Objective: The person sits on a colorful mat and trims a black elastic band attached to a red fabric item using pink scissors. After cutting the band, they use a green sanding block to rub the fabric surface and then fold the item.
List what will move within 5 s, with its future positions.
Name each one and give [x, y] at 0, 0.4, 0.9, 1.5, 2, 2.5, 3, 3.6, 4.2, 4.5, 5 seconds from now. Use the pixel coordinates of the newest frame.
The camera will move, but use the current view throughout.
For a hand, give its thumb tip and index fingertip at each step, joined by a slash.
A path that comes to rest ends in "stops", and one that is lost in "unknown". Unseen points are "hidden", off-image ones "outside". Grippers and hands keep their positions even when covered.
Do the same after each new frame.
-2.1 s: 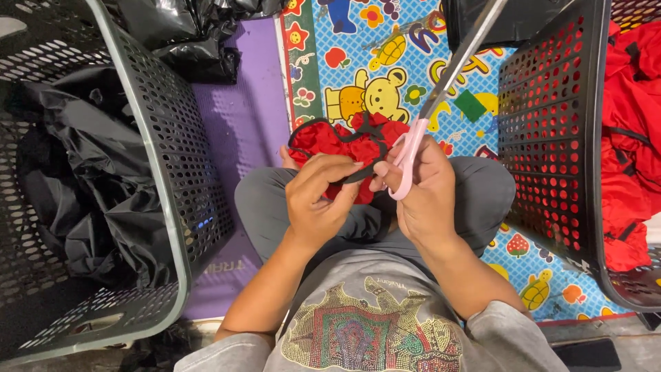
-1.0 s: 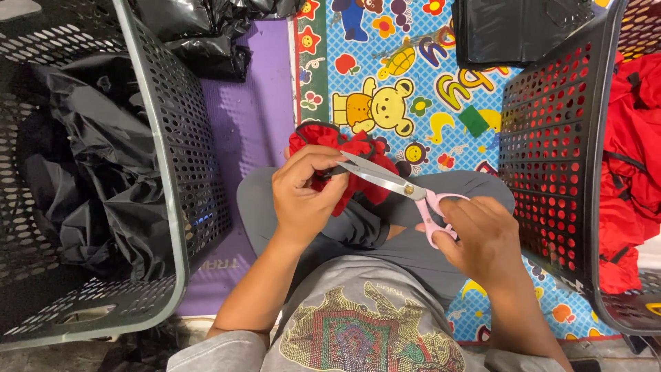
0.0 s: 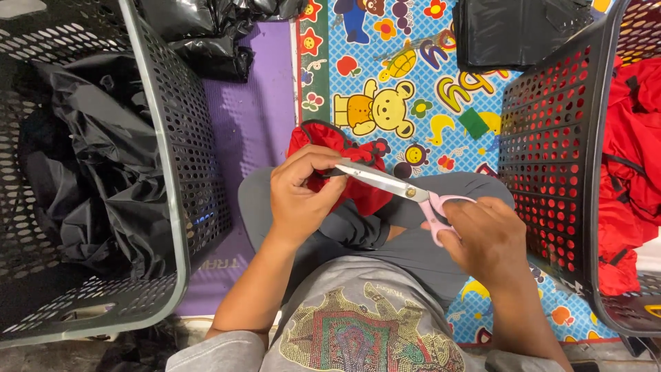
red fabric cover with black elastic: [347, 170] [349, 178] [348, 186] [351, 192] [346, 180] [349, 186] [347, 181] [342, 181] [345, 186] [345, 186] [323, 169]
pink-handled scissors: [410, 192] [456, 170] [416, 143] [395, 191] [397, 197] [401, 196] [403, 199] [397, 195] [397, 199] [397, 195] [406, 194]
left hand: [343, 169]/[343, 169] [345, 171]/[347, 161] [362, 185]/[347, 167] [348, 168]/[333, 150] [347, 169]/[331, 152] [347, 170]/[328, 154] [346, 170]/[329, 156] [352, 176]/[335, 156] [349, 175]/[327, 151] [346, 174]/[321, 150] [342, 172]/[315, 150]
right hand: [439, 224]/[442, 206] [442, 217]/[454, 202] [374, 200]/[393, 177] [401, 225]/[412, 209] [412, 231]/[417, 218] [414, 223]/[422, 215] [412, 236]/[416, 219] [411, 229]/[416, 216] [413, 234]/[417, 219] [419, 225]/[418, 216] [430, 226]/[432, 212]

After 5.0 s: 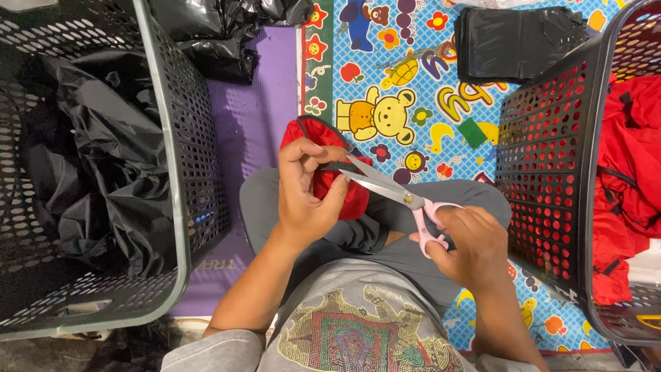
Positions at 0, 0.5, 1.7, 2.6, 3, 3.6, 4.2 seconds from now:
red fabric cover with black elastic: [328, 170] [324, 160] [317, 171] [312, 193] [310, 194] [336, 190] [346, 196]
pink-handled scissors: [407, 198] [413, 195] [417, 206] [395, 231] [397, 233] [423, 211] [412, 202]
left hand: [347, 174]/[322, 151] [343, 174]/[322, 159] [334, 177]/[321, 169] [326, 198]/[304, 191] [326, 199]/[306, 193] [333, 195]/[300, 169] [335, 180]/[333, 166]
right hand: [430, 231]/[433, 217] [438, 225]/[442, 213] [440, 236]/[446, 224] [414, 271]/[420, 258] [413, 270]/[421, 261] [423, 258]/[435, 236] [426, 236]/[427, 224]

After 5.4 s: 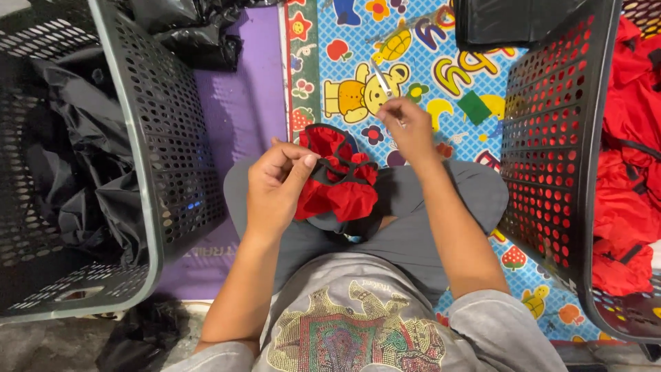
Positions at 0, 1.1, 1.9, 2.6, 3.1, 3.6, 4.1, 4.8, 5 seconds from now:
red fabric cover with black elastic: [337, 178] [353, 204] [366, 201] [333, 188] [327, 196] [360, 190] [355, 167] [347, 144] [349, 148]
green sanding pad: [474, 107] [474, 107] [474, 107] [474, 107] [474, 107] [474, 107] [474, 107] [454, 102] [451, 105]
left hand: [313, 158]/[318, 158] [313, 182]/[321, 187] [299, 205]/[317, 198] [329, 190]/[319, 175] [287, 175]/[269, 150] [258, 150]/[253, 140] [309, 175]/[321, 154] [338, 176]/[332, 146] [339, 177]/[332, 149]
right hand: [380, 114]/[381, 111] [388, 173]/[383, 174] [418, 165]/[426, 162] [347, 212]/[351, 200] [394, 228]/[386, 224] [508, 182]/[497, 195] [475, 101]/[469, 97] [462, 113]/[465, 102] [459, 111]/[461, 107]

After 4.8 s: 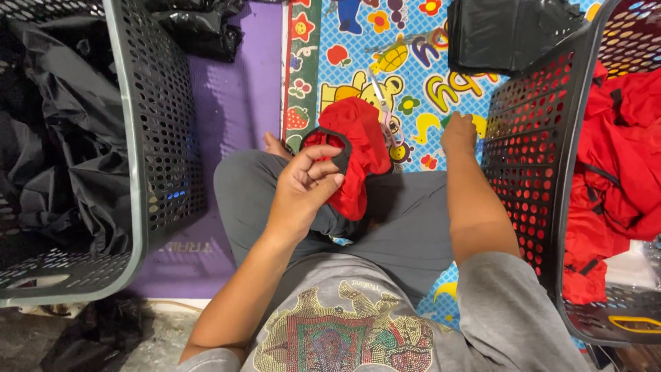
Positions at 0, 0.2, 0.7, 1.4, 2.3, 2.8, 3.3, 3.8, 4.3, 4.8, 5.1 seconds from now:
red fabric cover with black elastic: [351, 150] [353, 154] [348, 160] [342, 151] [348, 161] [348, 148] [436, 162] [366, 164] [406, 136] [409, 146] [358, 163]
green sanding pad: [447, 121] [445, 123] [417, 141] [343, 217] [397, 193] [393, 214] [556, 126] [386, 220] [478, 172] [501, 103] [418, 164]
left hand: [339, 181]/[335, 151] [341, 182]/[336, 154] [338, 177]/[335, 157] [349, 197]/[353, 176] [317, 167]/[308, 144] [342, 186]/[331, 132] [335, 216]/[335, 214] [345, 193]/[364, 161] [354, 194]/[362, 173] [337, 183]/[328, 200] [340, 183]/[342, 143]
right hand: [452, 131]/[456, 121] [449, 130]/[452, 125] [426, 140]/[427, 135] [355, 186]/[365, 186] [418, 164]/[433, 157] [384, 160]/[401, 160] [605, 65]/[601, 71] [368, 186]/[375, 175] [480, 114]/[498, 112] [521, 55]/[530, 52] [419, 134]/[433, 125]

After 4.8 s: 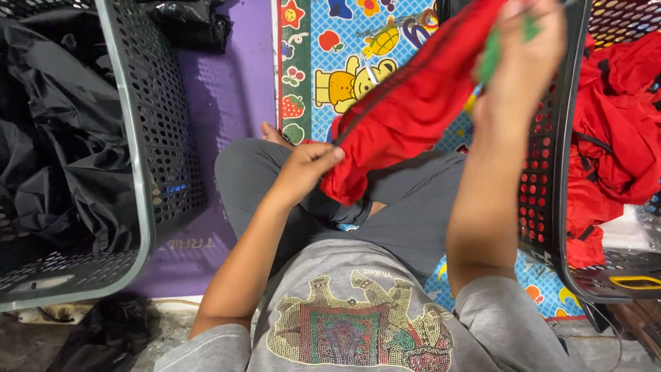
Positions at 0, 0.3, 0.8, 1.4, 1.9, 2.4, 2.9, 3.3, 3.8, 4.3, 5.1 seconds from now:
red fabric cover with black elastic: [408, 109] [357, 132] [328, 116] [342, 124] [337, 119] [338, 122] [356, 151] [340, 140] [328, 95] [303, 67] [262, 46]
pink-handled scissors: [390, 84] [390, 84] [390, 84] [390, 84] [390, 84] [390, 84] [390, 84] [390, 84] [390, 84] [390, 84] [427, 81]
green sanding pad: [501, 43] [422, 113] [367, 149] [382, 146] [377, 141] [368, 154] [417, 102] [437, 100] [475, 116] stops
left hand: [338, 154]/[330, 172] [341, 153]/[341, 113] [331, 161]/[328, 118] [341, 147]/[329, 102] [345, 152]/[337, 114] [345, 155]/[336, 125] [325, 142]/[317, 123] [306, 136]/[308, 125] [306, 101]/[303, 71] [263, 82]/[263, 68] [256, 73]/[246, 26]
right hand: [513, 5]/[522, 3] [417, 95]/[430, 85] [352, 140]/[353, 134] [379, 129]/[380, 122] [355, 144]/[372, 120] [351, 148]/[349, 140] [414, 92]/[410, 87] [453, 93]/[483, 77] [346, 137]/[361, 130] [406, 88]/[415, 85] [403, 127]/[416, 99]

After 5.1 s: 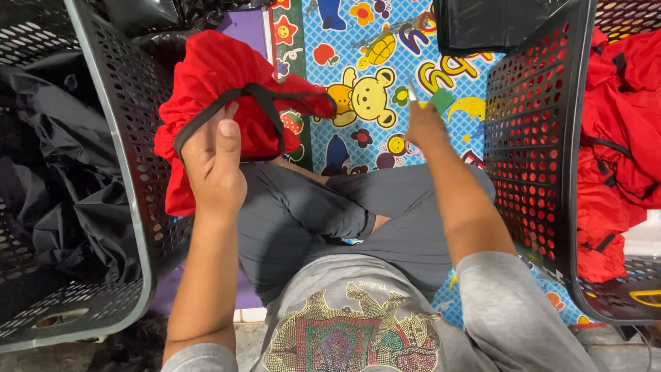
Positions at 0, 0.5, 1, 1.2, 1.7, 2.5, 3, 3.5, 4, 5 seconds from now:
red fabric cover with black elastic: [236, 98] [245, 88] [264, 96] [309, 96] [397, 89] [349, 102] [328, 101] [351, 126] [351, 126] [376, 129]
pink-handled scissors: [415, 103] [456, 138] [456, 138] [456, 138] [456, 138] [456, 138] [456, 138] [456, 138] [456, 138] hidden
left hand: [231, 126]/[218, 81] [265, 131]/[263, 74] [255, 120]/[251, 83] [240, 114]/[234, 103] [248, 143]/[236, 115] [340, 95]/[341, 78] [231, 43]/[220, 30] [324, 140]/[303, 56] [217, 53]/[275, 61] [234, 109]/[316, 47]
right hand: [403, 139]/[414, 110] [406, 112]/[422, 97] [402, 93]/[395, 87] [513, 83]/[510, 56] outside [416, 93]/[437, 33] [436, 100]/[444, 105] [403, 149]/[410, 118] [447, 119]/[447, 126] [473, 121]/[462, 112]

